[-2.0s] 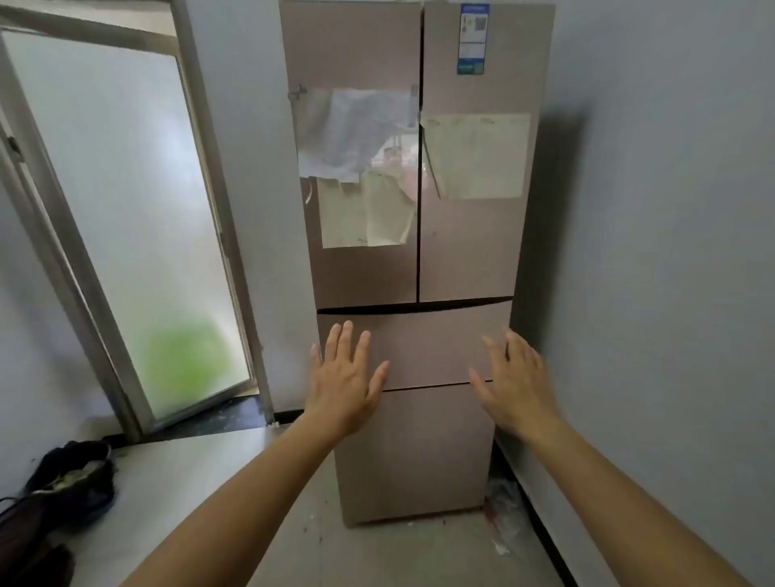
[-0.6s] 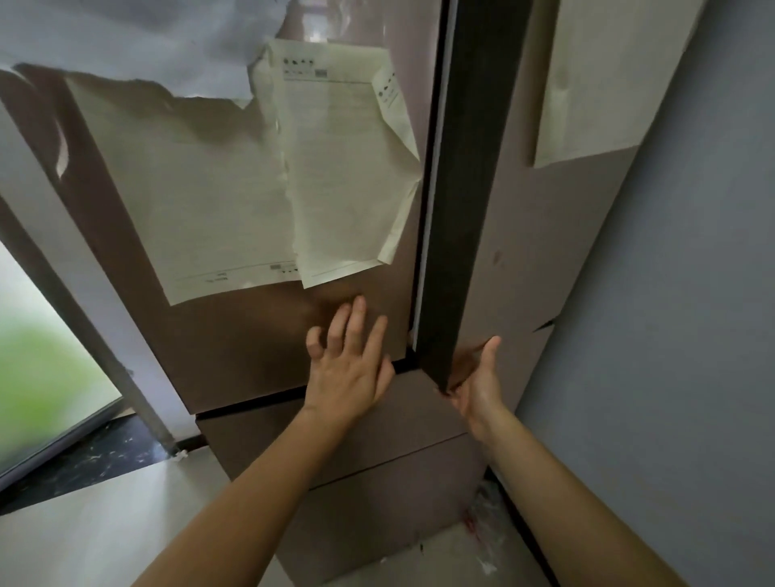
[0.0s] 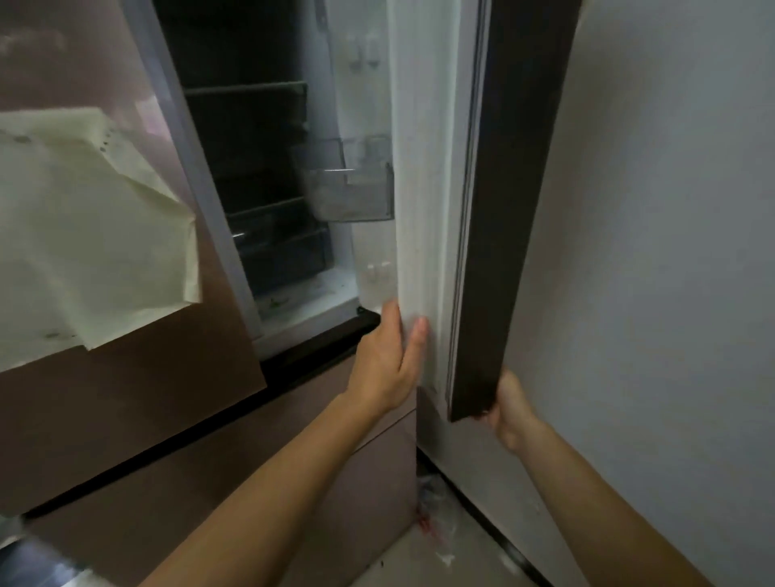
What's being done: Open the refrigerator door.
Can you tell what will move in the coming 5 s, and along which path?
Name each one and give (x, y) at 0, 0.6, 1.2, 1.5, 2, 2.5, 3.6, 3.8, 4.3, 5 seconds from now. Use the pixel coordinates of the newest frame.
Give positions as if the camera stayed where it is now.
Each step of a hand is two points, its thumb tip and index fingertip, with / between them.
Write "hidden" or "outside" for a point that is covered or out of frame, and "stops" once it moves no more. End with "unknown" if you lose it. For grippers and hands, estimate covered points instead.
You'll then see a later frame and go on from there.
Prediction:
fridge door with blue energy label: (448, 169) (494, 128) (412, 226) (412, 226) (412, 226) (412, 226) (412, 226) (412, 226) (412, 226) hidden
fridge door with torn white and yellow papers: (91, 218) (91, 218) (91, 218) (91, 218) (67, 207) (21, 203) outside outside outside outside
left hand: (428, 321)/(414, 306) (532, 290)/(519, 271) (284, 320)/(268, 281) (175, 383)/(138, 356) (124, 402)/(161, 408) (118, 400)/(165, 403) (76, 478)/(149, 484) (17, 556)/(107, 539) unknown
right hand: (484, 359)/(466, 363) (541, 324)/(547, 299) (388, 334)/(385, 337) (255, 289)/(249, 294) (208, 295)/(225, 299) (215, 312)/(237, 296) (204, 396)/(227, 315) (172, 440)/(205, 360) outside outside

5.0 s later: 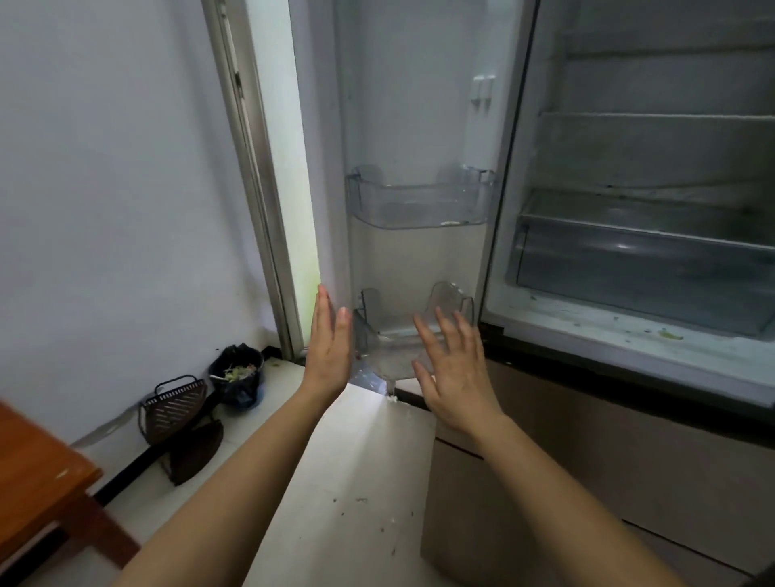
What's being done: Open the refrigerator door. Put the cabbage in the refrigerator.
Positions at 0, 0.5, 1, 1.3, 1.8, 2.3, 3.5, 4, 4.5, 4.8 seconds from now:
fridge door with torn white and yellow papers: (406, 163) (406, 190) stops
green cabbage: hidden outside outside outside outside outside outside (30, 407) (517, 345) (745, 312)
left hand: (344, 307)/(322, 284) (184, 475)/(157, 453) outside outside outside outside outside outside/(33, 325) (437, 300)/(468, 250) (682, 273)/(678, 229)
right hand: (418, 359)/(422, 314) (315, 447)/(339, 385) outside outside outside outside outside (20, 420)/(145, 370) (530, 370)/(639, 343) outside

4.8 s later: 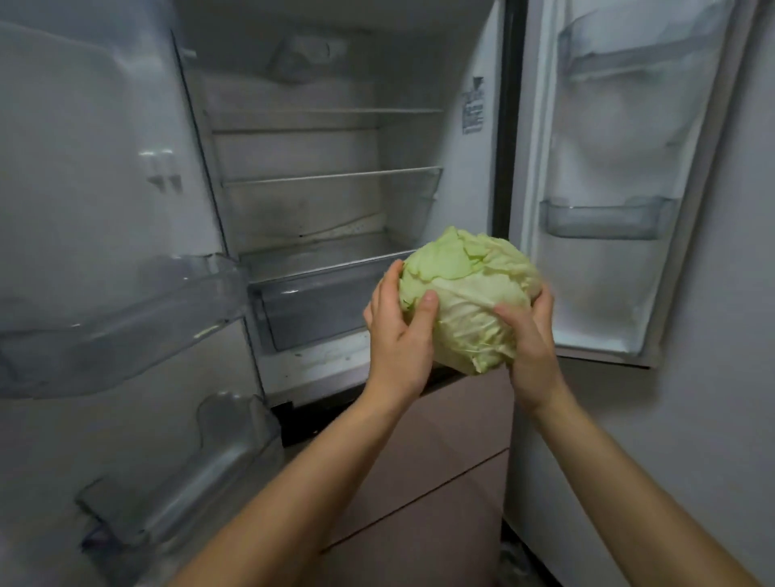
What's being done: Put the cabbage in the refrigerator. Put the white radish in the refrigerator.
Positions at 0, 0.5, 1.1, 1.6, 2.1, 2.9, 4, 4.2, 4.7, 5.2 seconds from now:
green cabbage: (470, 299) (411, 227) (374, 208) (362, 210) stops
left hand: (434, 290)/(406, 258) (389, 215)/(372, 209) (350, 202)/(354, 207) (348, 216)/(356, 209) (351, 215)/(353, 205) (334, 293)/(308, 284) unknown
right hand: (493, 304)/(512, 267) (423, 238)/(450, 203) (375, 219)/(396, 183) (365, 221)/(380, 192) (375, 224)/(391, 193) (372, 266)/(371, 251) unknown

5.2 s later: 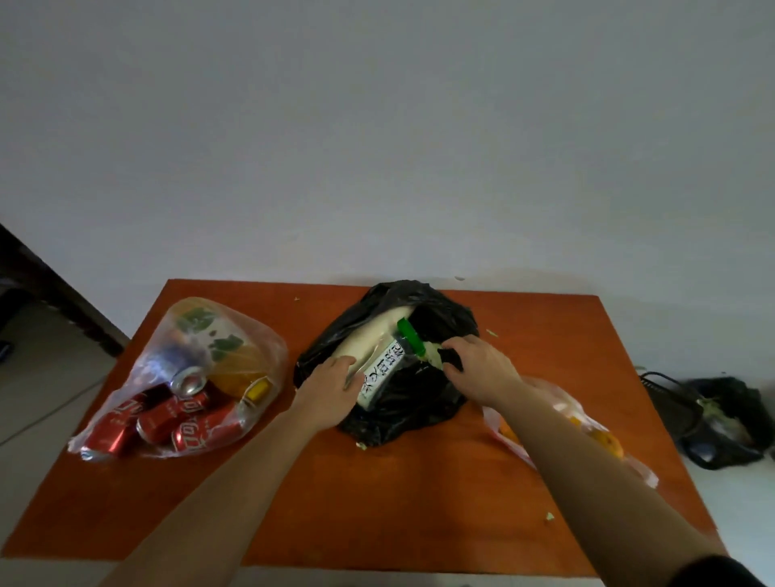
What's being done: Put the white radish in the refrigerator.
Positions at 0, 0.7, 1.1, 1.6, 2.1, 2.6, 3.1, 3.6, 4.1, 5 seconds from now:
white radish: (367, 338) (360, 335) (370, 334) (384, 332) (411, 369) outside hidden hidden hidden hidden
left hand: (364, 373)/(354, 356) (358, 344)/(337, 339) (367, 344)/(346, 343) (385, 341)/(368, 308) (407, 383)/(405, 336) outside unknown
right hand: (445, 362)/(442, 342) (392, 334)/(371, 315) (396, 341)/(386, 312) (409, 345)/(405, 316) (434, 398)/(443, 347) outside unknown

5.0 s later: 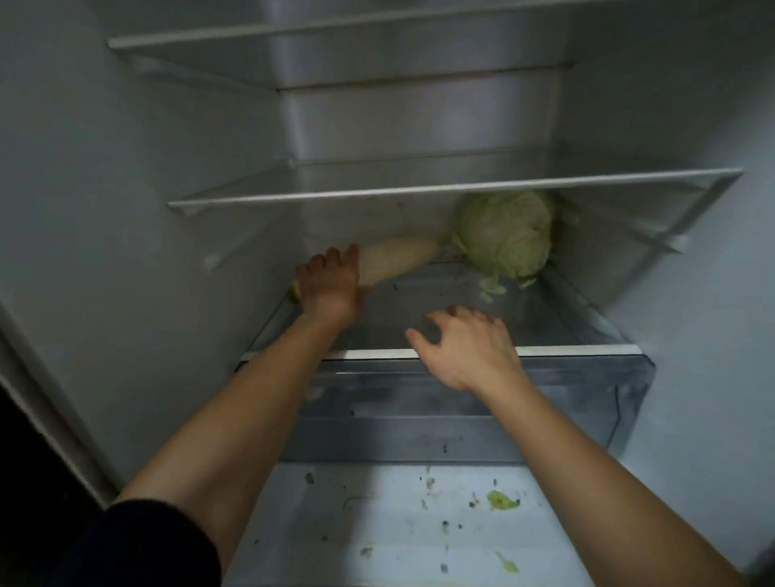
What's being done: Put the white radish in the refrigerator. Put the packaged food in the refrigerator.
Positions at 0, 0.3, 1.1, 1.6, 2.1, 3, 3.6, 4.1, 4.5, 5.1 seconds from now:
white radish: (373, 265) (380, 263) (358, 287) stops
left hand: (366, 290)/(350, 248) (365, 284)/(357, 242) (347, 398)/(321, 364) unknown
right hand: (410, 330)/(431, 316) (413, 329)/(430, 314) (437, 352)/(442, 367) outside unknown

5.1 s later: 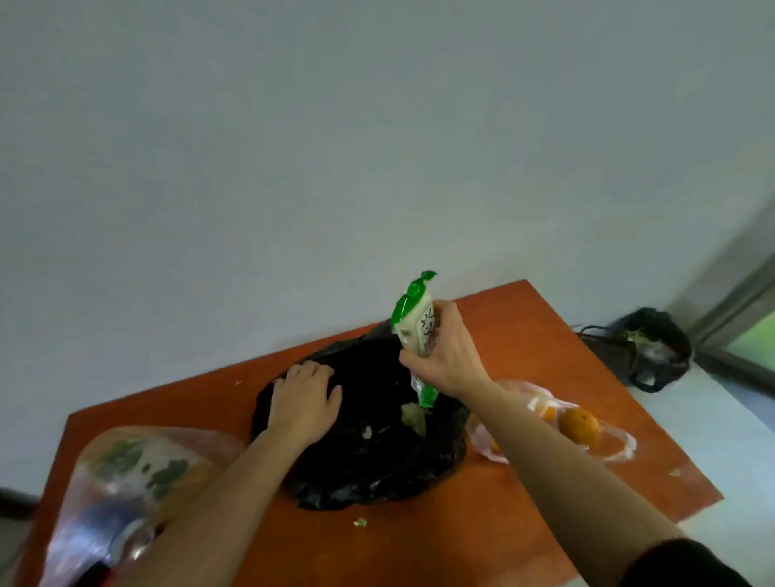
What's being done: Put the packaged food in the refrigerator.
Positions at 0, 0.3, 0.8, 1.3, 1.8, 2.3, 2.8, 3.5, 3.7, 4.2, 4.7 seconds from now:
green and white food packet: (419, 338) (601, 363) hidden hidden hidden hidden hidden hidden hidden hidden hidden
left hand: (340, 383)/(332, 367) (449, 360)/(440, 340) unknown
right hand: (402, 351)/(426, 310) (560, 368)/(615, 328) unknown

